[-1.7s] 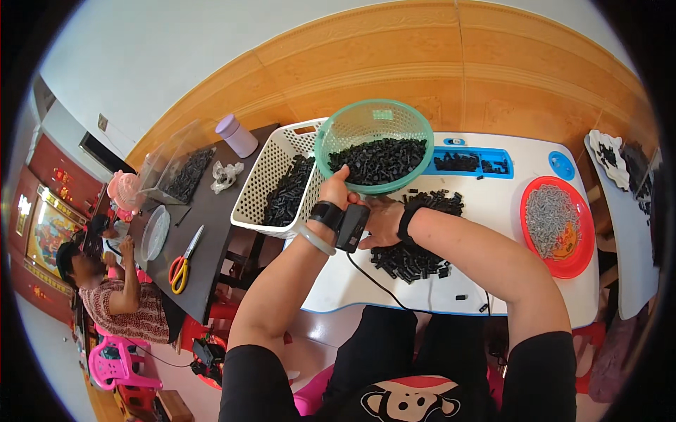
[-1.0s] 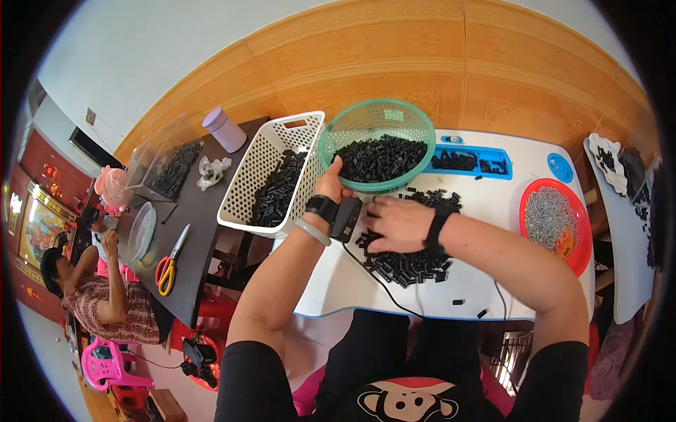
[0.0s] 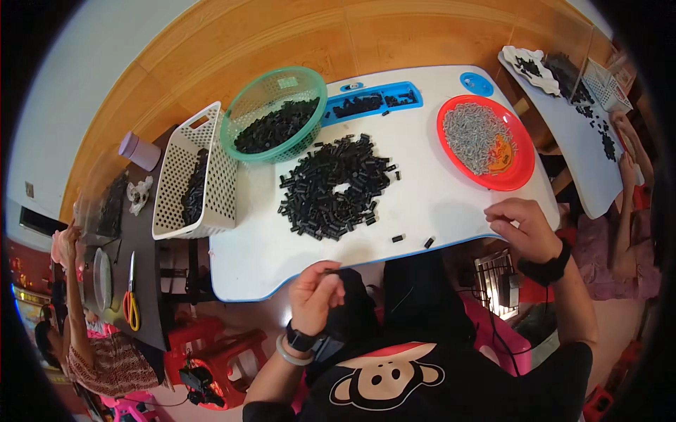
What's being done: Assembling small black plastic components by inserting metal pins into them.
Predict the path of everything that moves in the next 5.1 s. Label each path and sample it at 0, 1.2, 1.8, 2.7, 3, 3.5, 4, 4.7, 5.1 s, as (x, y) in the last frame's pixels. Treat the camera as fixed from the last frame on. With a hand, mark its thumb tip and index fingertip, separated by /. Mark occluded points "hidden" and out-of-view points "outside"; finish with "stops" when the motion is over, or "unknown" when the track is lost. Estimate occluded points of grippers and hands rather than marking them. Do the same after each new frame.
small black plastic sleeve: (397, 238) (397, 238) (397, 238) (419, 242) (427, 243) (433, 251) (438, 284) (419, 280) (383, 248)
small metal spring: hidden hidden hidden hidden hidden (494, 164) (450, 281) hidden hidden
left hand: (332, 278)/(338, 266) (410, 289)/(405, 277) (440, 269)/(436, 262) (437, 258)/(440, 250) (426, 248)/(428, 240) (433, 264)/(429, 250) (437, 298)/(435, 279) (422, 291)/(416, 277) (390, 253)/(382, 246)
right hand: (494, 230)/(489, 219) (449, 255)/(447, 250) (490, 175)/(492, 170) (497, 175)/(495, 170) (502, 174)/(499, 173) (504, 171)/(500, 166) (453, 285)/(451, 273) (437, 270)/(427, 258) (408, 285)/(405, 281)

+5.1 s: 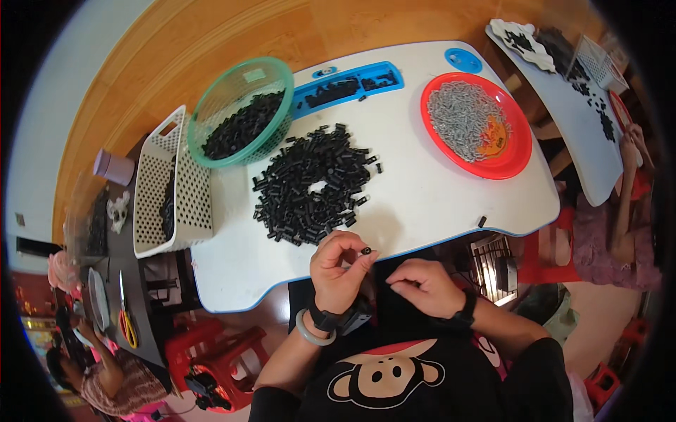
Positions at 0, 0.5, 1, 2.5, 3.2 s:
small black plastic sleeve: (365, 251) (372, 239) (357, 251) (337, 174) (340, 178)
left hand: (374, 257)/(364, 250) (377, 242)/(371, 235) (366, 251)/(359, 242) (347, 176)/(341, 180) (350, 180)/(337, 178)
right hand: (397, 287)/(393, 283) (415, 279)/(413, 270) (433, 262)/(427, 248) (367, 318)/(367, 265) (356, 310)/(359, 270)

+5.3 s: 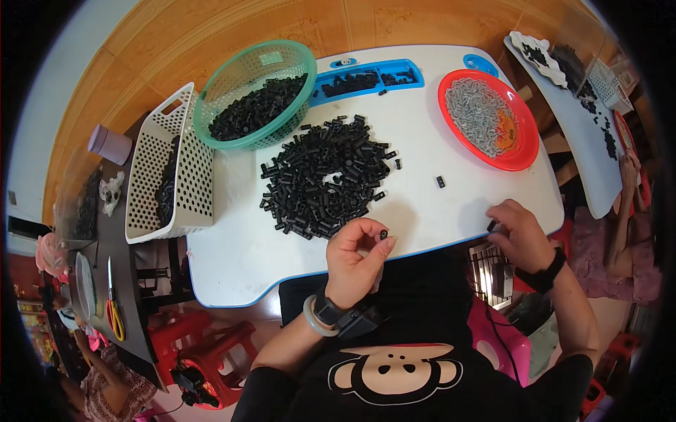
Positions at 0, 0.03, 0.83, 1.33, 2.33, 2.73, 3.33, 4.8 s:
small black plastic sleeve: (383, 234) (383, 233) (387, 239) (386, 235) (384, 239) (383, 238) (376, 264) (372, 275)
small black plastic sleeve: (491, 226) (488, 224) (408, 195) (375, 217) stops
small black plastic insert: hidden hidden hidden hidden hidden (368, 94) (388, 244) (378, 269)
left hand: (389, 243)/(382, 235) (390, 243)/(382, 235) (393, 247)/(386, 240) (391, 243)/(385, 236) (391, 245)/(384, 236) (388, 244)/(384, 234) (386, 280)/(376, 258) (386, 289)/(368, 276)
right hand: (496, 241)/(492, 218) (491, 238)/(487, 218) (414, 203)/(410, 190) (406, 81)/(405, 78) (400, 74)/(400, 74) (386, 82)/(375, 79) (405, 248)/(382, 230) (395, 283)/(380, 271)

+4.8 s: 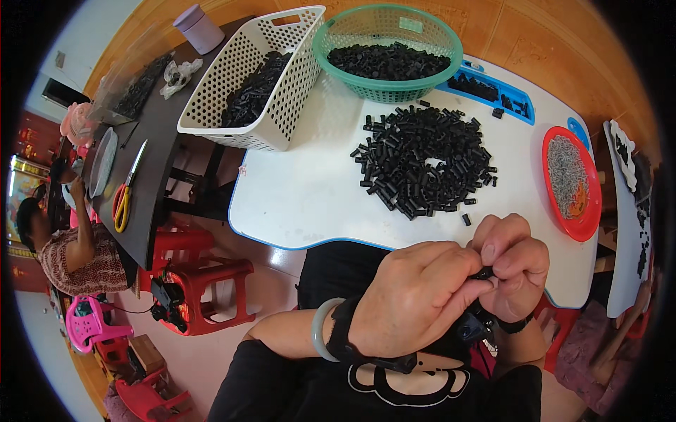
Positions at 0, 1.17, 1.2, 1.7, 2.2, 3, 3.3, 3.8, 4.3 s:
left hand: (478, 292)/(473, 272) (473, 292)/(470, 273) (473, 292)/(470, 272) (468, 292)/(471, 268) (462, 291)/(471, 267) (482, 286)/(481, 265) (475, 282)/(477, 265) (475, 285)/(476, 267) (479, 286)/(479, 273)
right hand: (509, 288)/(493, 272) (504, 276)/(468, 265) (503, 274)/(467, 263) (489, 281)/(458, 270) (490, 277)/(459, 272) (509, 254)/(461, 266) (504, 258)/(455, 268) (506, 269)/(460, 266) (498, 274)/(466, 273)

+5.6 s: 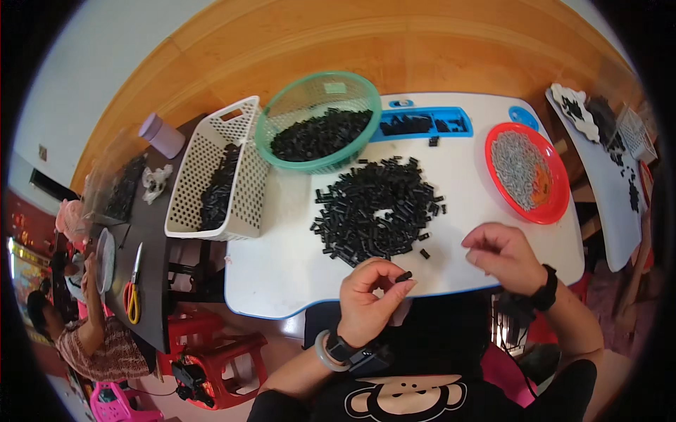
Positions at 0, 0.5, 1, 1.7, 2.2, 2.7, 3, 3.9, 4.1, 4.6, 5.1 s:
small black plastic sleeve: (404, 277) (407, 276) (411, 265) (372, 279) (361, 304) (356, 298) (330, 254) (440, 125) hidden hidden hidden
left hand: (410, 283)/(402, 278) (408, 286)/(396, 278) (378, 270)/(371, 271) (371, 297)/(347, 273) (362, 315)/(351, 296) (357, 311)/(347, 291) (355, 278)/(341, 260) (368, 265)/(362, 258) stops
right hand: (470, 258)/(466, 247) (411, 284)/(404, 273) (424, 251)/(399, 251) (387, 272)/(372, 267) (386, 280)/(371, 291) (369, 295)/(362, 291) (339, 250)/(335, 245) (448, 131)/(440, 127) (445, 145)/(435, 141) (442, 145)/(434, 146) (449, 172)/(440, 170)

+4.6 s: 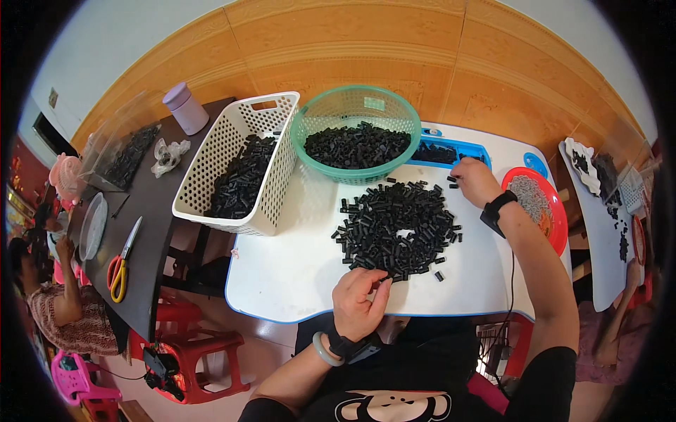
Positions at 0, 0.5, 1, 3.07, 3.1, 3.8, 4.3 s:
small black plastic sleeve: (438, 276) (438, 276) (438, 276) (408, 301) (408, 298) (399, 288) (409, 296)
left hand: (386, 283)/(383, 278) (387, 284)/(384, 278) (422, 297)/(428, 287) (412, 317)/(417, 310) (411, 313)/(417, 307) (396, 292)/(400, 293) (410, 304)/(409, 299)
right hand: (462, 180)/(454, 179) (466, 206)/(458, 203) (474, 231)/(470, 229) (442, 340)/(446, 326) (434, 341)/(438, 328) (471, 297)/(468, 292) (533, 240)/(534, 235)

